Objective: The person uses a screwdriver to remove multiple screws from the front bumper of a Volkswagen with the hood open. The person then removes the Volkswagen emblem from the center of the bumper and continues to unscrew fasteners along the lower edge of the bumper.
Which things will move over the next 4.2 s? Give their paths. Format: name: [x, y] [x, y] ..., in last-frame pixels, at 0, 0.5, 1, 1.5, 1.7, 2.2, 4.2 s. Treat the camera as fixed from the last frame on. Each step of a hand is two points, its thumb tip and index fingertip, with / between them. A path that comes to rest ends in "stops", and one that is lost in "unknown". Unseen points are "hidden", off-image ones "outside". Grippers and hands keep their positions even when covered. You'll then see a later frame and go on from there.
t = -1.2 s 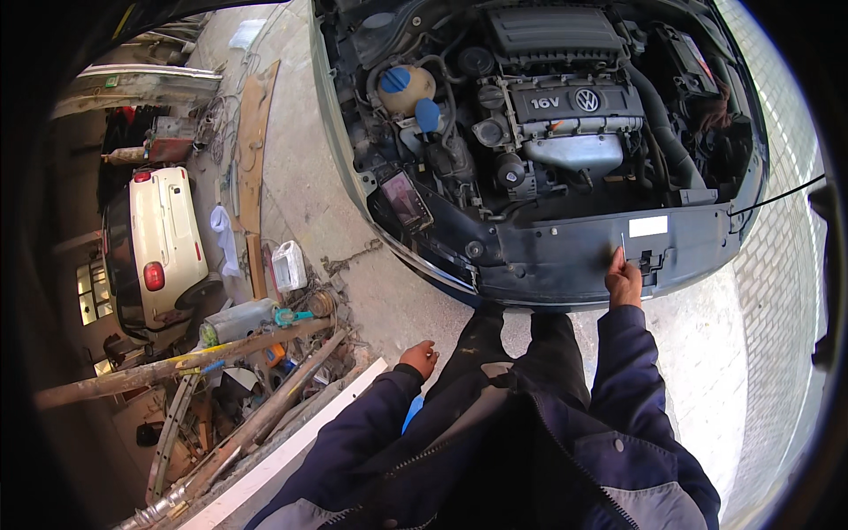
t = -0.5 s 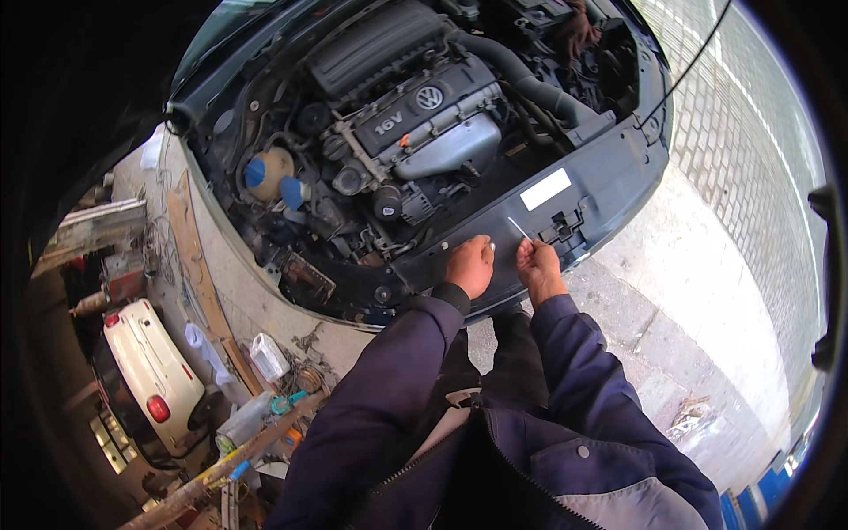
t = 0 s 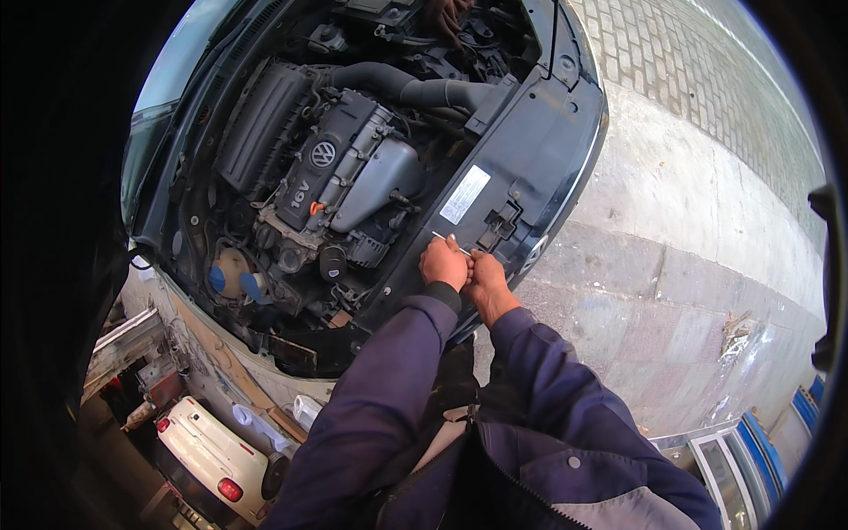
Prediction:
small silver L-shaped screwdriver key: [450, 245] [481, 249] [487, 258] [475, 254] [475, 253] [477, 250] hidden
left hand: [457, 239]/[455, 252] [506, 252]/[502, 248] [494, 290]/[492, 281] [394, 352]/[391, 338] [365, 373]/[354, 368] [321, 335]/[300, 361] unknown
right hand: [472, 249]/[468, 255] [536, 260]/[537, 249] [497, 288]/[501, 288] [453, 253]/[445, 261] [458, 238]/[449, 244] [479, 238]/[469, 246] unknown

